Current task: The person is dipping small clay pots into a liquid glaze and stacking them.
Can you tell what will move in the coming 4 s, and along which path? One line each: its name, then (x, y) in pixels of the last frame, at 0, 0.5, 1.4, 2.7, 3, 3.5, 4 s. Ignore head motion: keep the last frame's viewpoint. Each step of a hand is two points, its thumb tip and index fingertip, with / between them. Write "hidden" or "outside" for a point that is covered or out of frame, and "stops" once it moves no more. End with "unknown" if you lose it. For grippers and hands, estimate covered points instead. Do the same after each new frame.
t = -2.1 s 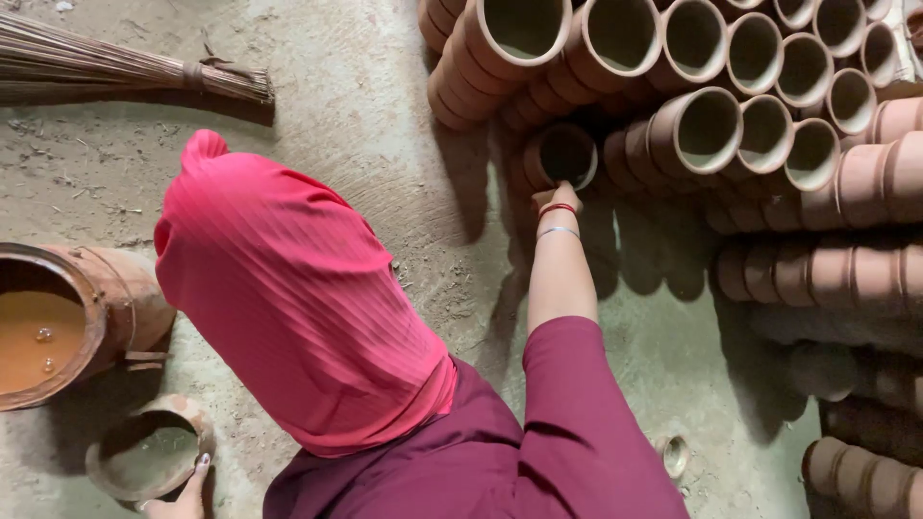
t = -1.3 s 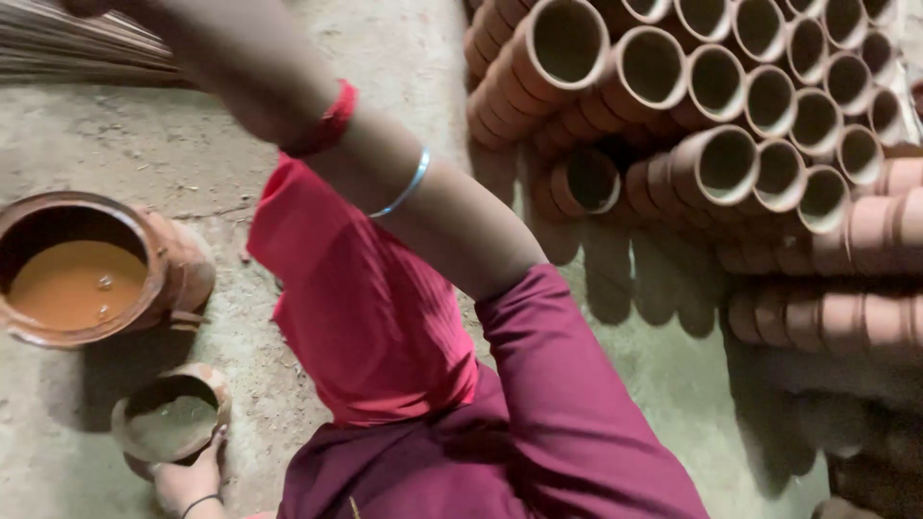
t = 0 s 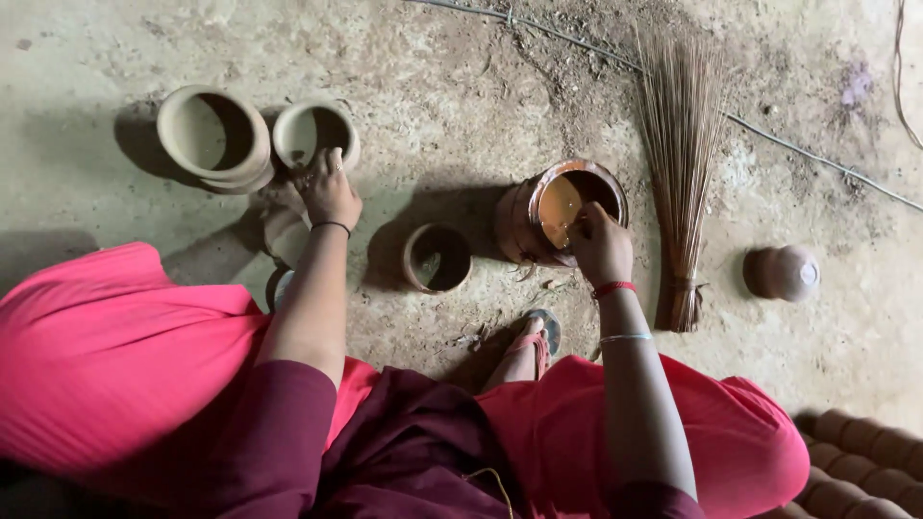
small round clay pot: (316, 140) (333, 149) (408, 191) (463, 238) (464, 228) (458, 214) (451, 218)
glaze-soaked brown sponge: (580, 231) (580, 219) (568, 210) (558, 197) (481, 246) (501, 218) (473, 252)
left hand: (349, 183)/(341, 155) (336, 183)/(344, 176) (359, 155)/(379, 150) (406, 205)/(425, 201) (403, 198)/(436, 188) (381, 188)/(425, 182) (372, 195)/(427, 187)
right hand: (572, 222)/(580, 216) (582, 221)/(577, 215) (563, 216)/(562, 194) (545, 216)/(572, 177) (514, 253)/(519, 220) (505, 241)/(494, 215) (500, 254)/(487, 224)

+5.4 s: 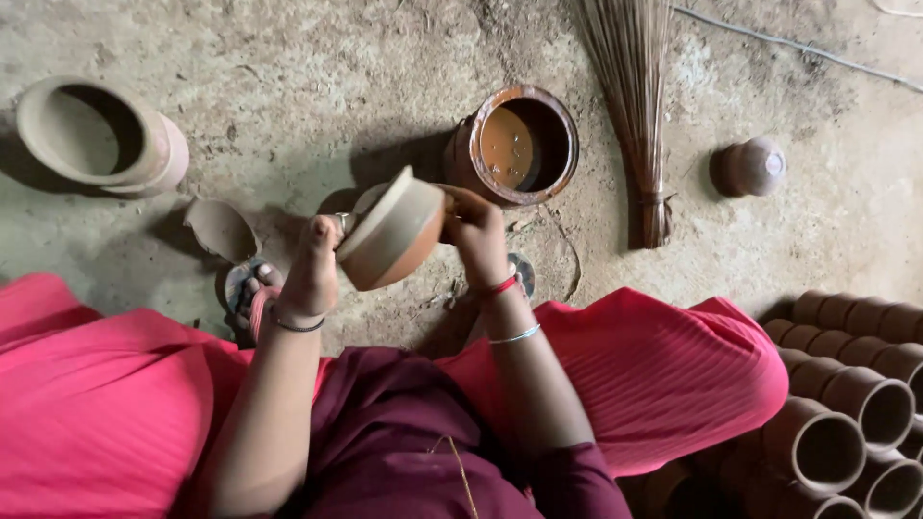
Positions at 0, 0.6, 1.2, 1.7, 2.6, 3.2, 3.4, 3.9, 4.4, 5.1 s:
small round clay pot: (392, 231) (400, 231) (399, 224) (389, 236) (412, 236) (396, 172) (415, 185) (403, 199) (395, 176) (389, 178)
glaze-soaked brown sponge: (451, 213) (456, 214) (462, 209) (416, 222) (431, 209) (413, 232) (438, 229) (433, 234) (423, 213) (429, 214)
left hand: (319, 222)/(355, 218) (347, 225)/(352, 243) (342, 191)/(357, 214) (355, 191)/(378, 225) (345, 179)/(414, 189) (311, 192)/(397, 160) (378, 237)/(417, 184) (430, 265)/(426, 204) (397, 242)/(426, 183) (397, 241)/(412, 182)
right hand: (445, 224)/(431, 191) (451, 214)/(439, 186) (466, 211)/(451, 180) (437, 230)/(415, 208) (440, 224)/(423, 201) (448, 240)/(426, 206) (447, 228)/(430, 197) (444, 216)/(430, 193) stops

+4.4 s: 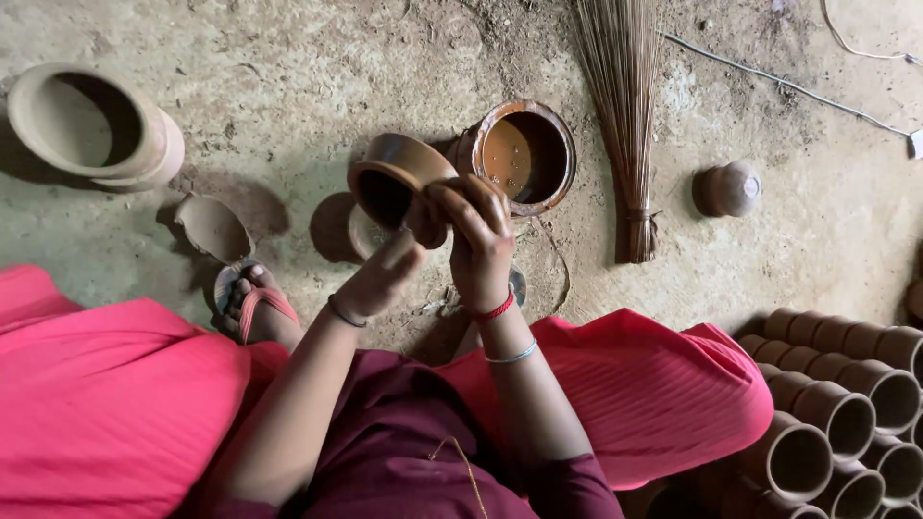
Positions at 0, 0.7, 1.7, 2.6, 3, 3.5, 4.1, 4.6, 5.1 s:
small round clay pot: (401, 182) (394, 183) (376, 219) (403, 230) (403, 230) (403, 230) (403, 230) (403, 230) (415, 233)
glaze-soaked brown sponge: (427, 219) (433, 221) (427, 262) (439, 204) (360, 222) (425, 193) (395, 267) (450, 251) (462, 270)
left hand: (400, 247)/(428, 189) (399, 246)/(414, 188) (364, 176)/(380, 187) (369, 255)/(346, 213) (394, 267)/(367, 217) (395, 269)/(362, 208) (398, 271)/(365, 210) (392, 274)/(363, 213) (406, 275)/(383, 221)
right hand: (443, 221)/(437, 200) (448, 220)/(435, 200) (421, 250)/(423, 237) (435, 211)/(451, 188) (373, 231)/(360, 209) (424, 218)/(399, 197) (404, 278)/(394, 251) (459, 259)/(440, 246) (446, 239)/(456, 243)

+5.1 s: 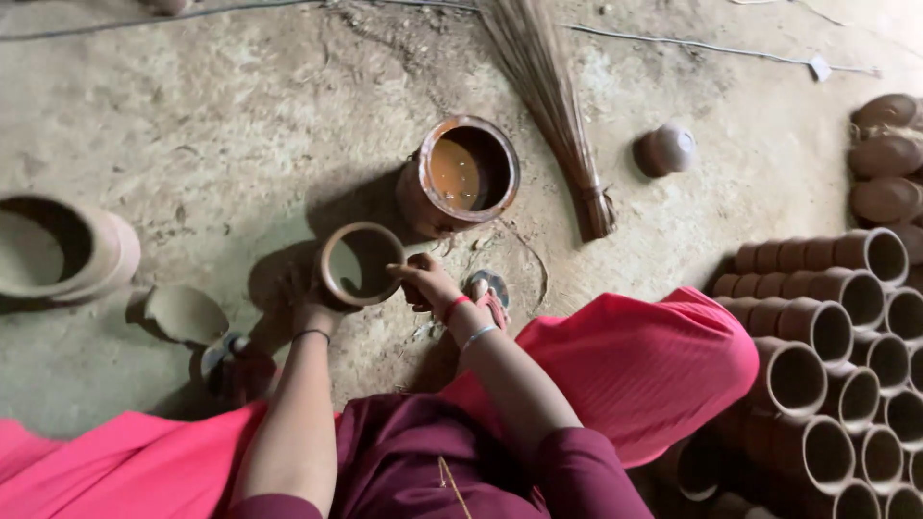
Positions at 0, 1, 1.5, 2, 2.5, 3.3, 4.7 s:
small round clay pot: (361, 265) (901, 280) (687, 405) (683, 429) (691, 440) (756, 489) (756, 489)
small round clay pot: (43, 247) hidden hidden hidden hidden hidden (15, 262)
glaze-soaked brown sponge: (415, 290) (803, 347) (639, 400) (644, 415) (647, 420) outside (557, 177)
left hand: (365, 307)/(328, 260) (326, 351)/(280, 296) unknown
right hand: (391, 264)/(403, 264) (845, 349)/(823, 348) (671, 409)/(658, 399) (672, 432)/(659, 425) (683, 444)/(657, 427) outside (542, 178)/(552, 163)

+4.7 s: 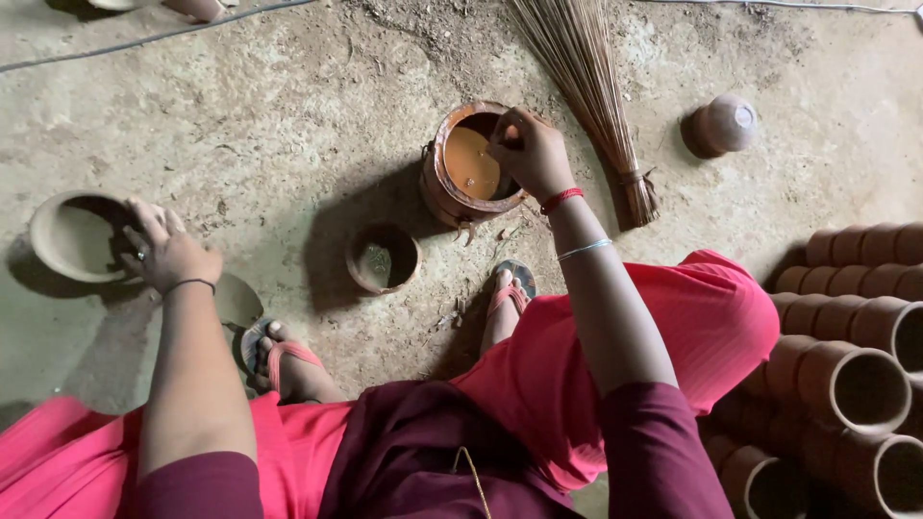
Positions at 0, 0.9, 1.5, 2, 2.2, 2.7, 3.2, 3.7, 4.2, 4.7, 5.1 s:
small round clay pot: (89, 238) (147, 240) (372, 252) (394, 267) (413, 289) (357, 253) (348, 251) (370, 253) (381, 268) (334, 230) (367, 245)
glaze-soaked brown sponge: (506, 144) (530, 115) (458, 202) (443, 205) (450, 200) (386, 243) (368, 272) (373, 280) (441, 246) (391, 278) (405, 235)
left hand: (213, 243)/(175, 209) (162, 235)/(157, 227) (319, 268)/(347, 236) (341, 273)/(361, 257) (375, 278)/(396, 265) (293, 264)/(317, 238) (287, 255)/(311, 232) (270, 257)/(344, 224) (300, 265)/(336, 242) (260, 250)/(289, 216) (291, 249)/(321, 224)
right hand: (492, 147)/(500, 132) (525, 120)/(525, 92) (454, 197)/(457, 172) (438, 224)/(443, 187) (435, 213)/(448, 176) (402, 260)/(382, 227) (400, 274)/(367, 257) (385, 315)/(351, 299) (435, 244)/(422, 229) (402, 314)/(371, 294) (416, 232)/(397, 216)

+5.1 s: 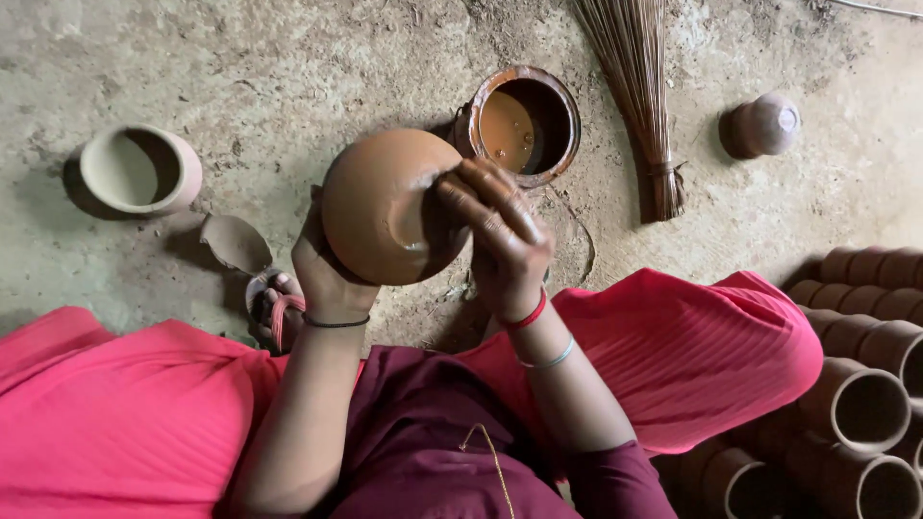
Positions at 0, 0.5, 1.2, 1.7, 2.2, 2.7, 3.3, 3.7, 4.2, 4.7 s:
small round clay pot: (395, 206) (406, 217) (424, 218) (399, 202) (394, 217) (424, 235) (429, 262) (429, 251) (413, 206) (379, 189)
glaze-soaked brown sponge: (448, 206) (488, 201) (452, 208) (427, 248) (441, 226) (449, 195) (471, 212) (443, 219) (439, 214) (418, 222)
left hand: (316, 197)/(351, 175) (323, 208)/(353, 184) (379, 214)/(405, 210) (319, 202)/(356, 175) (323, 204)/(360, 181) (379, 212)/(383, 255) (360, 219)/(438, 243) (396, 212)/(415, 241) (366, 217)/(416, 193) (322, 212)/(389, 194)
right hand: (460, 205)/(444, 185) (506, 218)/(484, 190) (458, 225)/(438, 194) (445, 250)/(437, 226) (457, 232)/(439, 207) (459, 213)/(445, 186) (468, 221)/(455, 207) (455, 233)/(434, 211) (447, 219)/(427, 188) (430, 221)/(411, 192)

